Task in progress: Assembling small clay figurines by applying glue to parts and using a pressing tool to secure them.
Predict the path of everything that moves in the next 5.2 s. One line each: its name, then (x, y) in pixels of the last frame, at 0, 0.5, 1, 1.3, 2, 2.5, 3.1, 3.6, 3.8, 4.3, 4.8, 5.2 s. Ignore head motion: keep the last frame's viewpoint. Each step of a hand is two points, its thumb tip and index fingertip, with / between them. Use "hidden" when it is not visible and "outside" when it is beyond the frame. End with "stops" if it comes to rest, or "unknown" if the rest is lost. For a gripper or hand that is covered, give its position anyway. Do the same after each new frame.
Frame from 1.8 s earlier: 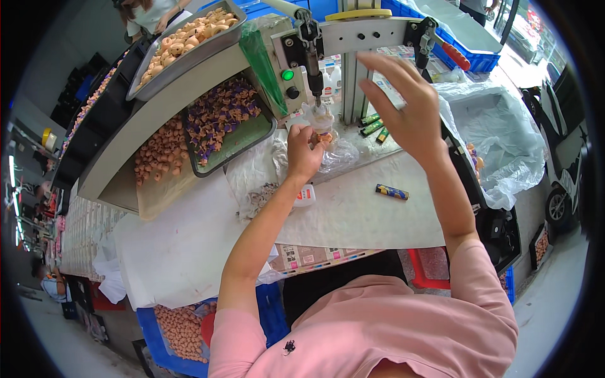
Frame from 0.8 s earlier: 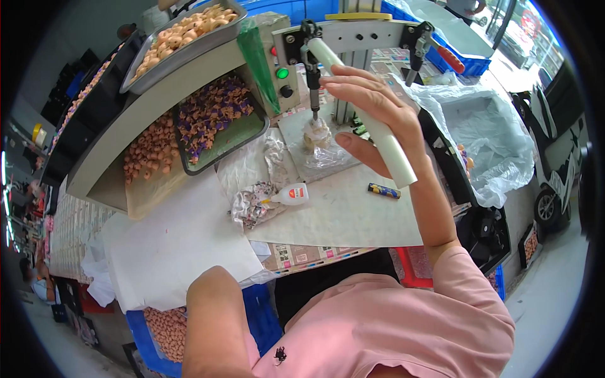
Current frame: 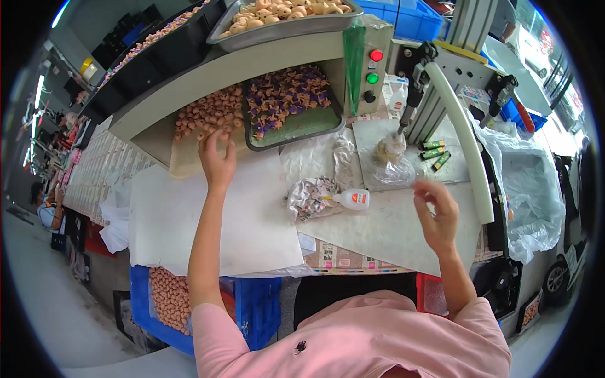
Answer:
white glue bottle: (353, 199) (353, 199) (353, 199) (353, 199) (353, 199) (353, 199) (357, 203) (388, 233) (403, 234) (394, 234) (395, 235) (399, 237)
peach figurine head: hidden hidden hidden hidden hidden hidden (295, 209) (344, 245) (358, 232) (359, 222) stops
peach figurine head: hidden hidden hidden hidden hidden hidden (290, 242) (332, 277) (346, 261) (349, 246) stops
left hand: (232, 140)/(222, 129) (206, 95)/(194, 99) (210, 103)/(208, 98) (210, 109)/(207, 100) (211, 117)/(205, 107) (215, 119)/(211, 115) (287, 211)/(288, 197) (338, 251)/(340, 235) (353, 237)/(358, 225) (353, 222)/(360, 214) (355, 223)/(362, 216) (358, 227)/(360, 216)
right hand: (423, 197)/(424, 182) (355, 192)/(348, 185) (331, 185)/(323, 179) (344, 200)/(335, 193) (352, 227)/(345, 223) (383, 238)/(377, 233) (367, 218)/(367, 201) (381, 256)/(387, 235) (393, 248)/(404, 229) (385, 235)/(397, 219) (385, 235)/(397, 221) (389, 237)/(402, 224)

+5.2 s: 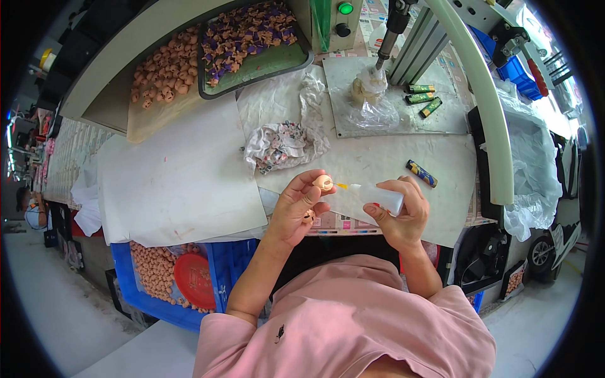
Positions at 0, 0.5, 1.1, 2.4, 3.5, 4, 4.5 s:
white glue bottle: (378, 198) (378, 199) (384, 189) (341, 152) stops
peach figurine head: (323, 183) (326, 182) (322, 183) (202, 240) (291, 199) (295, 187) (291, 195)
peach figurine head: (308, 217) (311, 216) (305, 219) (202, 277) hidden hidden hidden
purple figurine body: hidden hidden hidden (215, 57) (298, 193) (302, 176) (291, 180)
left hand: (317, 189)/(322, 172) (320, 190)/(324, 170) (310, 186)/(321, 174) (188, 240)/(206, 224) (286, 203)/(291, 189) (291, 194)/(298, 184) (285, 199)/(289, 182)
right hand: (361, 208)/(381, 188) (364, 207)/(382, 190) (367, 200)/(386, 182) (226, 61)/(216, 54) (309, 204)/(300, 191) (405, 95)/(402, 69) outside

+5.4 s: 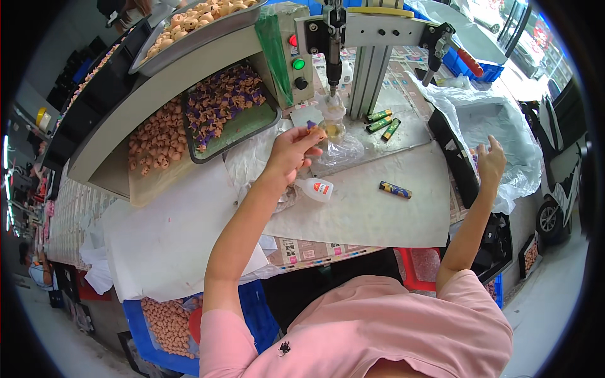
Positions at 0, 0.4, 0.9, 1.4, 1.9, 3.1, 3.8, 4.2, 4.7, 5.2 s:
white press lever: hidden hidden (382, 1) (392, 93) stops
white glue bottle: (317, 189) (317, 189) (317, 189) (316, 190) (336, 189) (351, 212) (352, 213) (351, 212) (327, 192) (316, 188)
peach figurine head: (318, 133) (333, 129) (334, 129) hidden hidden hidden hidden hidden hidden hidden
peach figurine head: hidden hidden hidden (282, 183) (278, 210) (294, 215) (295, 214) (296, 213) (280, 221) (241, 244)
purple figurine body: (311, 125) (344, 126) hidden hidden hidden hidden hidden hidden hidden hidden
left hand: (319, 134)/(318, 134) (337, 134)/(330, 125) (334, 133)/(326, 124) (275, 172)/(277, 161) (277, 215)/(279, 199) (292, 219)/(293, 206) (296, 221)/(293, 206) (296, 219)/(293, 205) (279, 229)/(276, 212) (240, 251)/(239, 234)
right hand: (483, 142)/(489, 135) (410, 102)/(409, 85) outside (329, 186)/(329, 168) (322, 201)/(324, 184) (325, 215)/(333, 200) (326, 216)/(336, 201) (328, 214)/(337, 200) (309, 202)/(317, 189) (242, 155)/(237, 142)

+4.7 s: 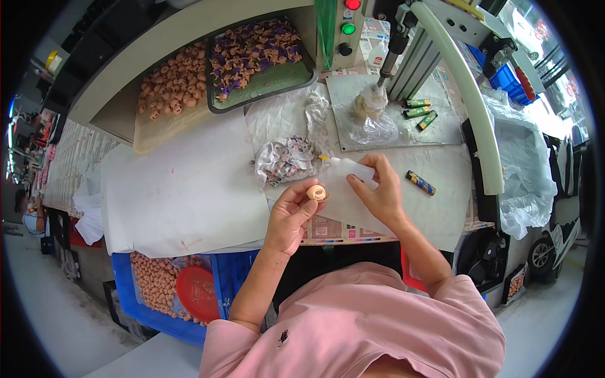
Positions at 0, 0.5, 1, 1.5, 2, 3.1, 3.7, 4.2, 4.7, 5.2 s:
peach figurine head: (317, 193) (267, 213) (209, 228) (198, 210) (237, 238) (324, 192) (337, 180) (331, 182) (343, 155) (377, 96)
purple figurine body: hidden hidden hidden hidden (241, 61) (336, 183) (343, 168) (329, 169) (338, 141) (376, 85)
left hand: (315, 203)/(314, 182) (266, 222)/(267, 200) (204, 239)/(207, 217) (193, 221)/(194, 197) (233, 250)/(234, 224) (326, 195)/(326, 181) (335, 183)/(335, 171) (328, 188)/(328, 171) (340, 160)/(341, 146) (383, 100)/(379, 95)
right hand: (353, 178)/(365, 165) (288, 107)/(286, 89) (241, 27)/(249, 12) (238, 51)/(240, 41) (243, 69)/(238, 58) (342, 190)/(334, 177) (398, 129)/(393, 109) (461, 3)/outside (435, 110)/(433, 96) (521, 151)/(527, 145)

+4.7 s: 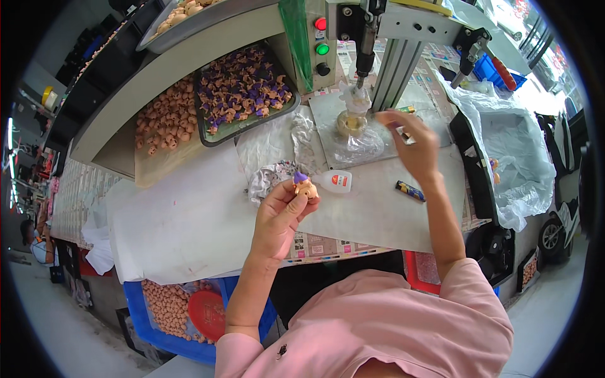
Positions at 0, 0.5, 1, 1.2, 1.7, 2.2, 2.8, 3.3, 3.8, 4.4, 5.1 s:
white press lever: hidden hidden hidden outside (430, 97) stops
white glue bottle: (335, 181) (335, 181) (335, 181) (335, 181) (335, 181) (335, 181) (335, 181) (333, 186) (363, 200) (373, 211) (366, 213)
peach figurine head: (306, 190) (341, 121) (360, 124) (365, 124) hidden hidden hidden hidden hidden hidden hidden
purple figurine body: (301, 178) (339, 110) hidden hidden hidden hidden hidden hidden hidden hidden hidden
handful of peach figurine heads: hidden hidden hidden hidden hidden hidden (145, 157) (233, 219) (296, 225) (311, 227) (311, 223)
left hand: (303, 195)/(305, 181) (347, 124)/(343, 119) (362, 129)/(355, 117) (358, 132)/(351, 120) (263, 138)/(260, 123) (174, 144)/(154, 135) (143, 143)/(150, 150) (202, 197)/(228, 205) (285, 212)/(298, 202) (304, 215)/(314, 205) (300, 208)/(315, 204)
right hand: (398, 125)/(394, 112) (501, 144)/(507, 136) (409, 21)/(417, 4) outside (400, 166)/(427, 101) (334, 237)/(322, 223) (338, 230)/(329, 219) (322, 204)/(322, 180) (343, 216)/(347, 192) (354, 222)/(364, 199) (345, 224)/(355, 200)

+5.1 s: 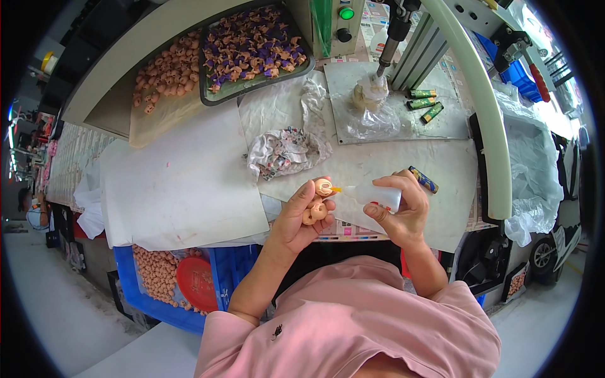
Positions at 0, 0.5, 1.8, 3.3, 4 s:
white glue bottle: (378, 198) (380, 197) (378, 187) (326, 158) (326, 158)
handful of peach figurine heads: (318, 201) (319, 200) (311, 203) (234, 232) (288, 211)
purple figurine body: hidden hidden hidden (235, 127) (313, 199)
left hand: (307, 183)/(325, 180) (309, 184)/(326, 179) (307, 194)/(317, 176) (228, 220)/(241, 200) (293, 212)/(299, 198)
right hand: (361, 211)/(377, 183) (364, 206)/(381, 182) (365, 193)/(379, 175) (237, 133)/(230, 118) (312, 207)/(307, 191)

